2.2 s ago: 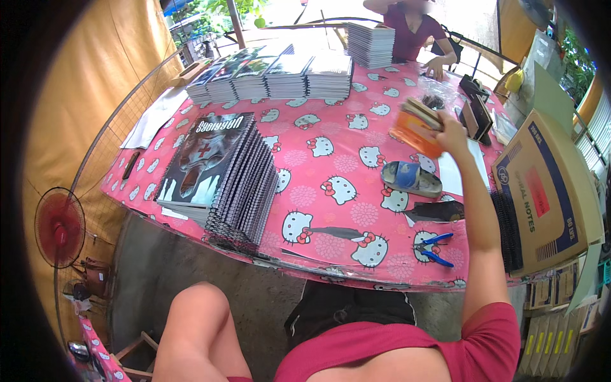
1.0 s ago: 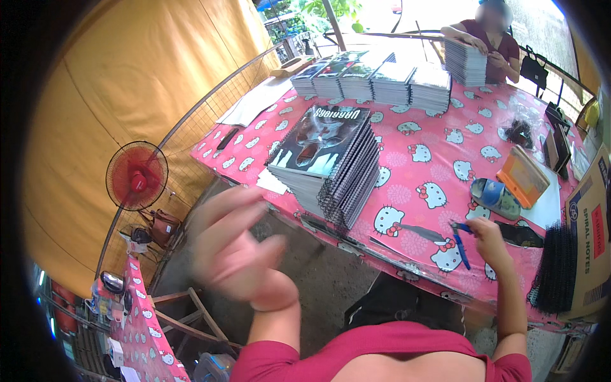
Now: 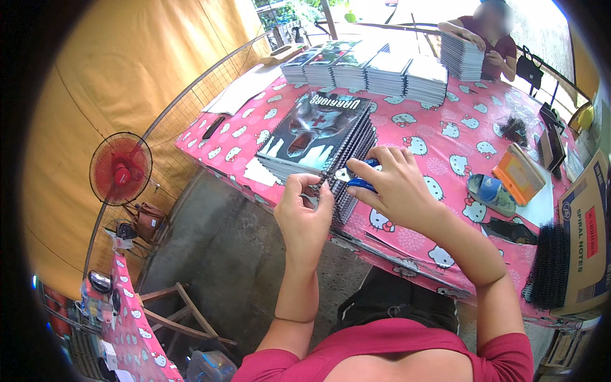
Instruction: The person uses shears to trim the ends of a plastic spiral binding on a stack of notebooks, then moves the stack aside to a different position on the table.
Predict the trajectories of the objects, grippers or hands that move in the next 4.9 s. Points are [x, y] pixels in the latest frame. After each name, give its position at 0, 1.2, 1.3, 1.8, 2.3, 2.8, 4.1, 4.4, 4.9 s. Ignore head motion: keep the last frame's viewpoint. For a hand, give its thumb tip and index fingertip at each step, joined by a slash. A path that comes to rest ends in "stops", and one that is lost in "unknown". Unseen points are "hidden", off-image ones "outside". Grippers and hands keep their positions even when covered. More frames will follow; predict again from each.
blue-handled shears: [355, 178] [353, 177] [354, 177] [354, 181] [352, 186] [352, 192] [354, 195] [355, 196] [351, 202]
bunch of black spiral offcuts: hidden hidden hidden [317, 188] [317, 191] [318, 196] [320, 203] stops
left hand: [325, 184]/[316, 179] [323, 185]/[310, 190] [325, 185]/[311, 188] [329, 185]/[313, 188] [328, 189]/[309, 186] [328, 193]/[311, 192] [332, 202]/[316, 195] stops
right hand: [354, 191]/[356, 161] [353, 193]/[375, 161] [352, 193]/[375, 167] [351, 194]/[376, 176] [350, 200]/[375, 183] [352, 209]/[378, 196] [354, 208]/[375, 184] [354, 210]/[376, 191] [349, 215]/[373, 200]

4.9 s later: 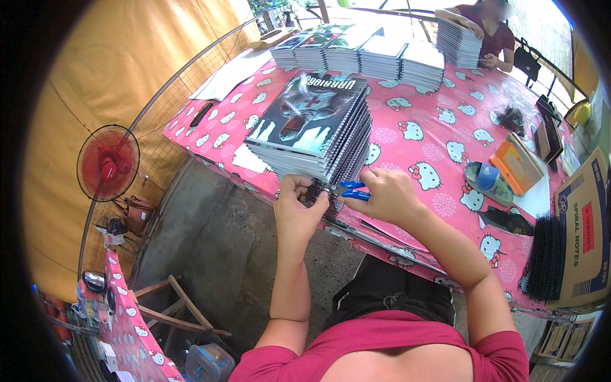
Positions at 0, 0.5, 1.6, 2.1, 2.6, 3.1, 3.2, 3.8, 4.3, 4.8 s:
blue-handled shears: [348, 190] [354, 188] [360, 189] [358, 188] [363, 188] [362, 192] [357, 194] [360, 201] stops
bunch of black spiral offcuts: [312, 193] [315, 194] [316, 197] [315, 198] [319, 198] [319, 199] [320, 200] [317, 203] [316, 206] [316, 208]
left hand: [324, 192]/[305, 182] [326, 191]/[308, 182] [330, 196]/[306, 185] [331, 196]/[310, 187] [335, 195]/[313, 188] [336, 199]/[310, 184] [337, 199]/[311, 184] [332, 202]/[309, 190] [330, 205]/[310, 196] [330, 207]/[310, 199]
right hand: [345, 202]/[370, 187] [350, 200]/[373, 186] [356, 201]/[378, 182] [355, 198]/[374, 174] [359, 196]/[380, 175] [359, 197]/[379, 178] [354, 201]/[374, 182] [357, 212]/[377, 200] [355, 213]/[375, 201] [355, 217]/[375, 202]

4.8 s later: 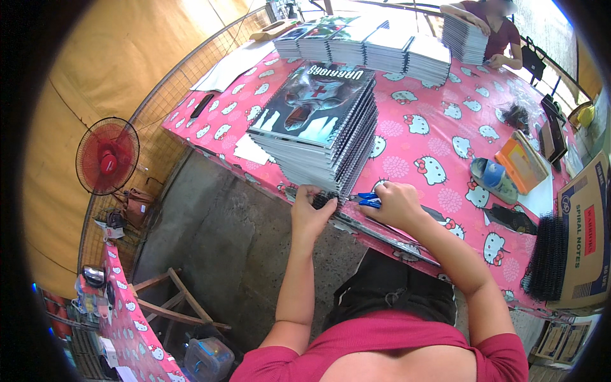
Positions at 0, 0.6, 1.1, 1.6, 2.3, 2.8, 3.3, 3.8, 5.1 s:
blue-handled shears: [364, 199] [369, 197] [367, 198] [362, 199] [373, 206] [458, 189] [435, 200] [433, 195] [358, 159]
bunch of black spiral offcuts: [321, 201] [325, 201] [327, 204] [331, 206] [333, 207] [459, 164] [521, 72] hidden hidden
left hand: [335, 200]/[315, 192] [341, 202]/[324, 195] [343, 205]/[329, 199] [344, 207]/[325, 198] [343, 208]/[328, 198] [472, 172]/[464, 158] [526, 80]/[520, 68] [546, 96]/[541, 86] [365, 121]/[370, 111]
right hand: [360, 210]/[381, 196] [366, 205]/[384, 186] [365, 205]/[383, 188] [362, 208]/[379, 191] [372, 216]/[394, 206] [468, 174]/[447, 186] [441, 177]/[424, 192] [438, 178]/[423, 192] [365, 168]/[360, 157]

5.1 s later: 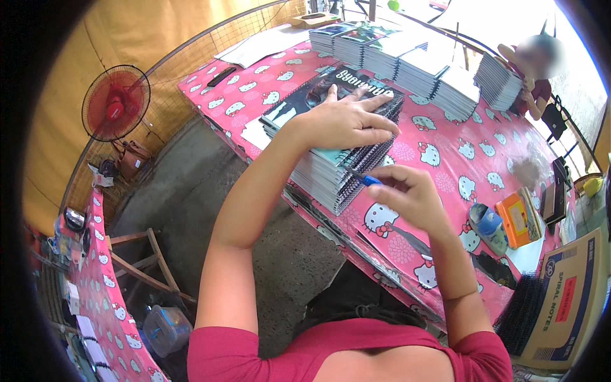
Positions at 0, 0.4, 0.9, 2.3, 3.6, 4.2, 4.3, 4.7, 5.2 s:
blue-handled shears: [367, 180] [371, 183] [371, 189] [362, 201] [366, 201] [367, 204] [359, 202] [365, 204] [359, 205]
left hand: [383, 142]/[390, 132] [382, 153]/[373, 148] [383, 157]/[368, 152] [385, 159]/[366, 149] [381, 162]/[369, 144] stops
right hand: [372, 191]/[369, 177] [367, 198]/[378, 171] [364, 198]/[377, 172] [369, 196]/[367, 195] [360, 212]/[372, 191] [359, 214]/[370, 192] [356, 212]/[368, 191] [361, 210]/[370, 195] [361, 211]/[368, 199]

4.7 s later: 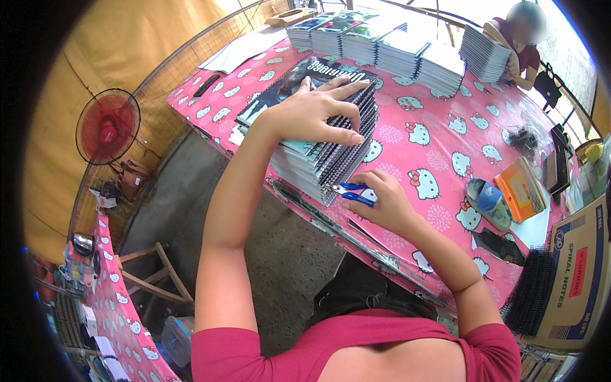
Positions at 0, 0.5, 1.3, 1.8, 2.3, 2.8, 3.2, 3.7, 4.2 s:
blue-handled shears: [351, 192] [347, 194] [350, 193] [351, 197] [351, 201] [352, 200] [353, 208] [356, 209] [352, 204]
right hand: [347, 198]/[356, 182] [348, 199]/[355, 186] [350, 203]/[357, 184] [349, 205]/[359, 183] [349, 209]/[358, 188] [349, 209]/[358, 192] [347, 199]/[356, 201] [346, 205]/[355, 207] [347, 209]/[357, 198]

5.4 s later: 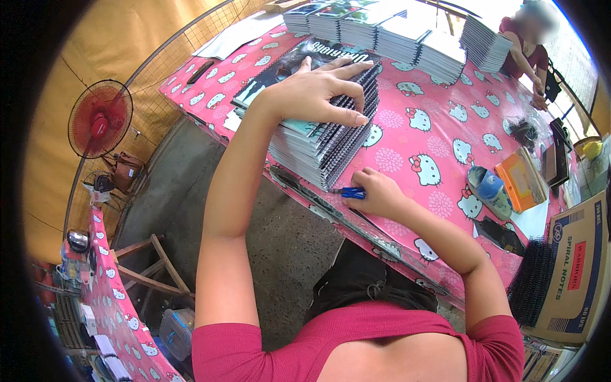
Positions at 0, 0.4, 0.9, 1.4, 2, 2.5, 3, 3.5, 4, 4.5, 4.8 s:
blue-handled shears: [350, 193] [352, 194] [354, 198] [429, 182] stops
stack of Warriors spiral notebooks: [312, 111] [312, 111] [312, 111] [327, 109] [343, 105] [344, 112] [347, 98] [326, 104] [326, 104] [332, 98] [331, 96]
left hand: [360, 128]/[351, 110] [360, 128]/[352, 109] [364, 109]/[364, 84] [264, 118]/[277, 118] [309, 152]/[316, 154] [263, 115]/[269, 115] [300, 148]/[318, 145] [223, 107]/[237, 94] [255, 82]/[248, 78] [291, 87]/[255, 78] [334, 139]/[308, 124]
right hand: [347, 200]/[358, 186] [352, 204]/[361, 182] [345, 195]/[365, 194] [387, 159]/[388, 154] [387, 101]/[365, 104] [395, 140]/[381, 145] [382, 101]/[369, 104] [420, 86]/[414, 69] [410, 50]/[399, 49] [388, 44]/[386, 58] [417, 195]/[436, 162]

